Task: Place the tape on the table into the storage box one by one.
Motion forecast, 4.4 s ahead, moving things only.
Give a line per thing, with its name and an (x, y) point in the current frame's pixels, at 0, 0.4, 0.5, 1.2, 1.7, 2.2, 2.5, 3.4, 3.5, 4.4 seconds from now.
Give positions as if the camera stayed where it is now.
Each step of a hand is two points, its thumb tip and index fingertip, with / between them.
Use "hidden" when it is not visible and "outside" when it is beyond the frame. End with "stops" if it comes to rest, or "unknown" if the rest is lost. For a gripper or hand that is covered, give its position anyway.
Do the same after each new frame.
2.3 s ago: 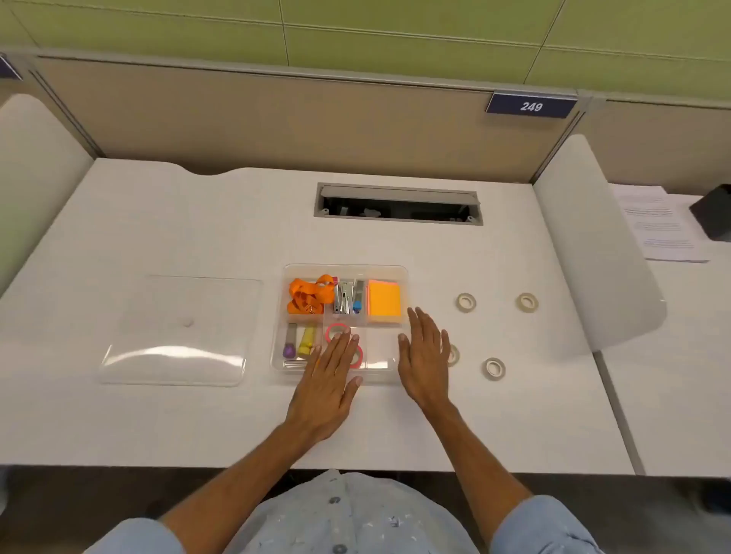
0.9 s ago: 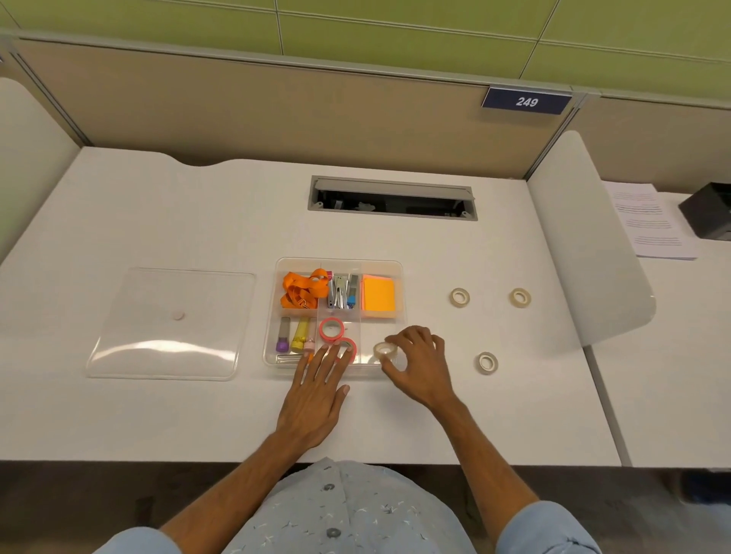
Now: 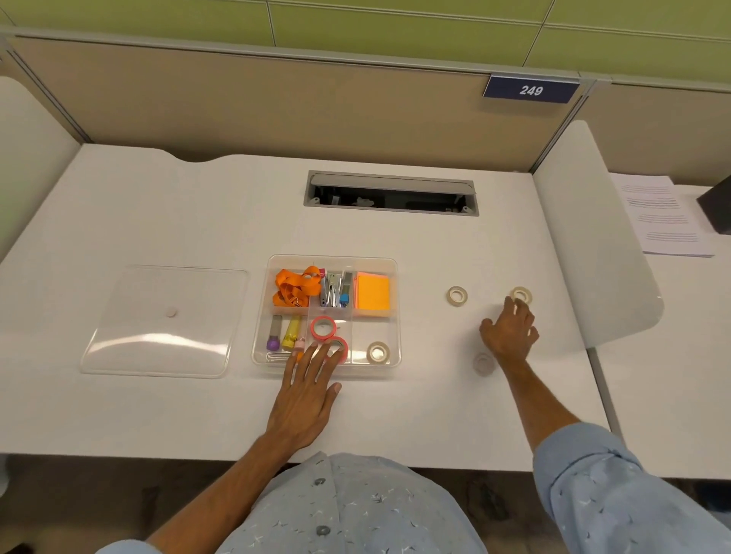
small clear tape roll: (521, 296) (509, 302) (495, 315) (423, 326) (365, 349) stops
small clear tape roll: (457, 296) (457, 296) (457, 296) (457, 296) (457, 296) (457, 296) (457, 296) (433, 338) (418, 330) (379, 352)
right hand: (493, 324)/(513, 302) (504, 329)/(511, 310) (499, 333)/(502, 318) (419, 339)/(425, 324) (372, 354)/(374, 334) (450, 335)/(449, 317) (456, 328)/(465, 299) (427, 346)/(431, 335) (414, 342)/(418, 327) (455, 355)/(454, 338)

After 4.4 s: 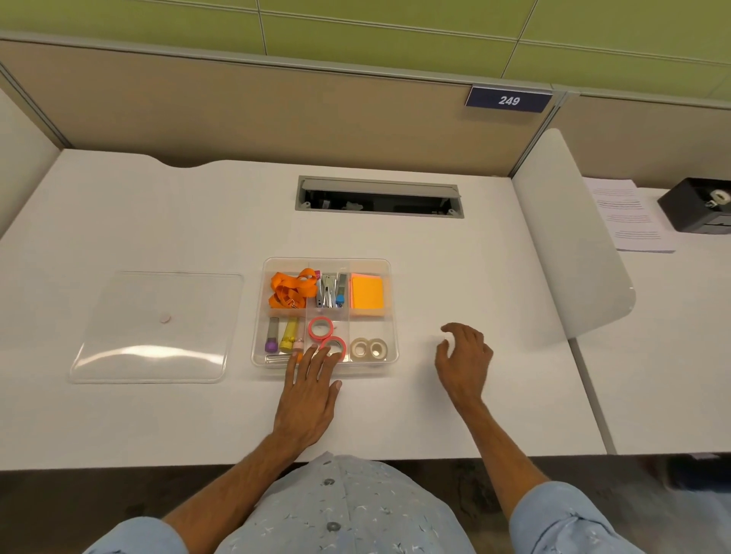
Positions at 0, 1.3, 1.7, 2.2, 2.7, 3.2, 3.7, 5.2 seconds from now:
right hand: (450, 348)/(449, 332) (375, 355)/(379, 328) (359, 347)/(361, 344) (360, 342)/(361, 328) (362, 338)/(362, 325) (403, 332)/(389, 316) (369, 347)/(377, 334) (381, 338)/(380, 327)

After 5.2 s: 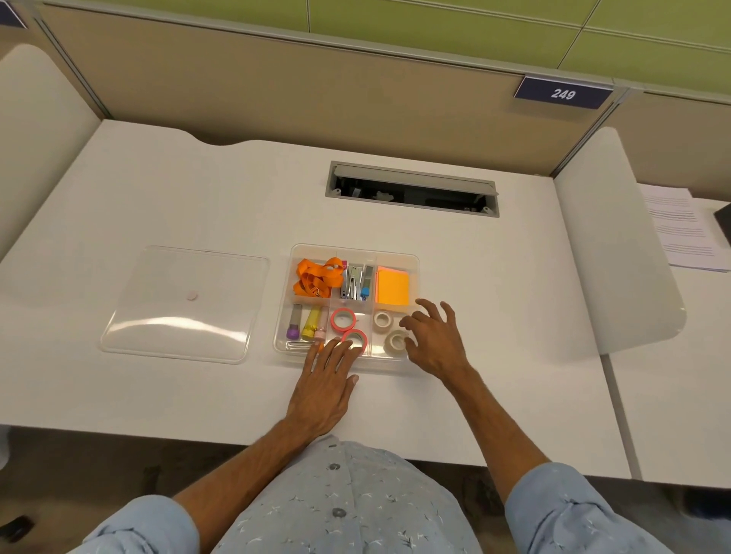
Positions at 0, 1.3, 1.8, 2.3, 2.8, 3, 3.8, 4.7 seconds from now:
right hand: (405, 337)/(404, 325) (389, 335)/(391, 334) (392, 332)/(394, 330) (386, 339)/(388, 338) (390, 342)/(390, 338) (387, 344)/(388, 341) (393, 335)/(401, 315) (382, 324)/(394, 322)

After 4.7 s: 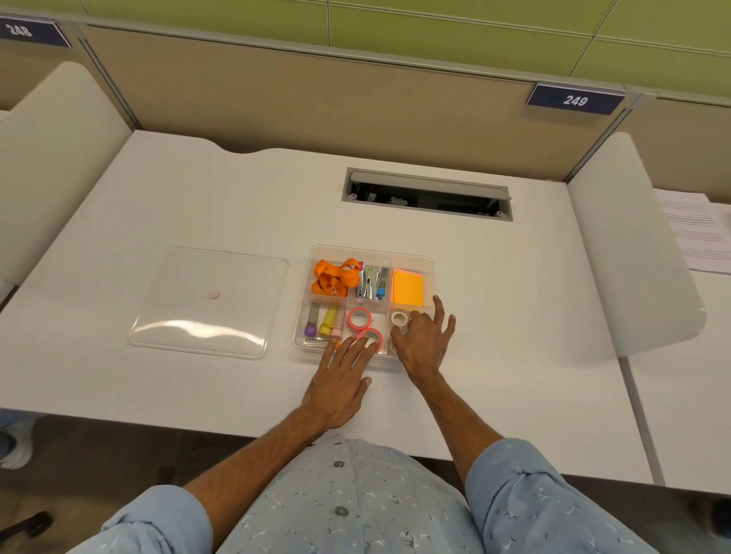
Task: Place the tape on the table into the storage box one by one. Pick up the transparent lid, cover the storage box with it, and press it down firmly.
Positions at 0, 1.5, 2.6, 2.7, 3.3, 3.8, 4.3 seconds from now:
transparent plastic lid: (212, 300) (212, 300) (195, 284) (192, 281) (264, 276) (344, 293) (365, 301)
left hand: (370, 375)/(372, 340) (197, 353)/(197, 324) (170, 309)/(173, 301) (163, 296)/(158, 278) (178, 278)/(172, 254) (265, 301)/(270, 273) (296, 315)/(295, 282)
right hand: (398, 321)/(409, 321) (241, 355)/(231, 324) (262, 295)/(242, 277) (259, 285)/(243, 272) (334, 255)/(342, 241) (417, 290)/(419, 269) (433, 308)/(440, 288)

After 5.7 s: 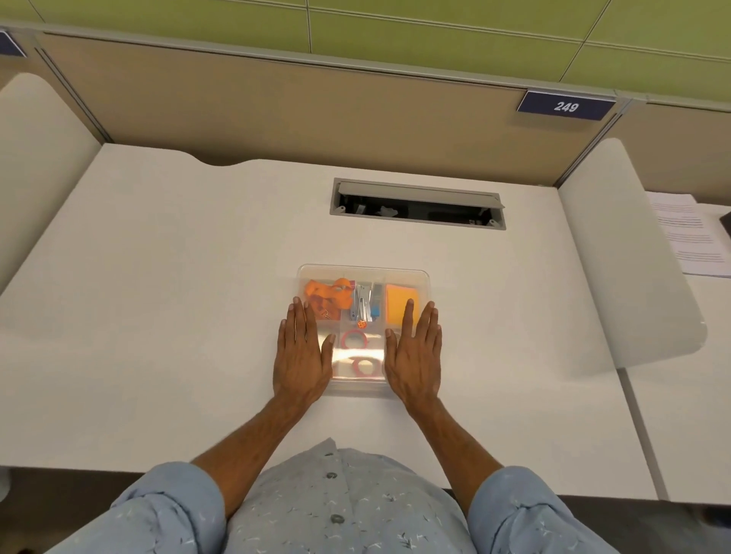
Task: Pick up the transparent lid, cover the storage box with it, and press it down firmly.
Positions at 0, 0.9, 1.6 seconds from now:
left hand: (330, 337)/(305, 307) (333, 299)/(312, 272) (330, 291)/(317, 264)
right hand: (392, 331)/(415, 303) (401, 294)/(416, 269) (399, 288)/(409, 265)

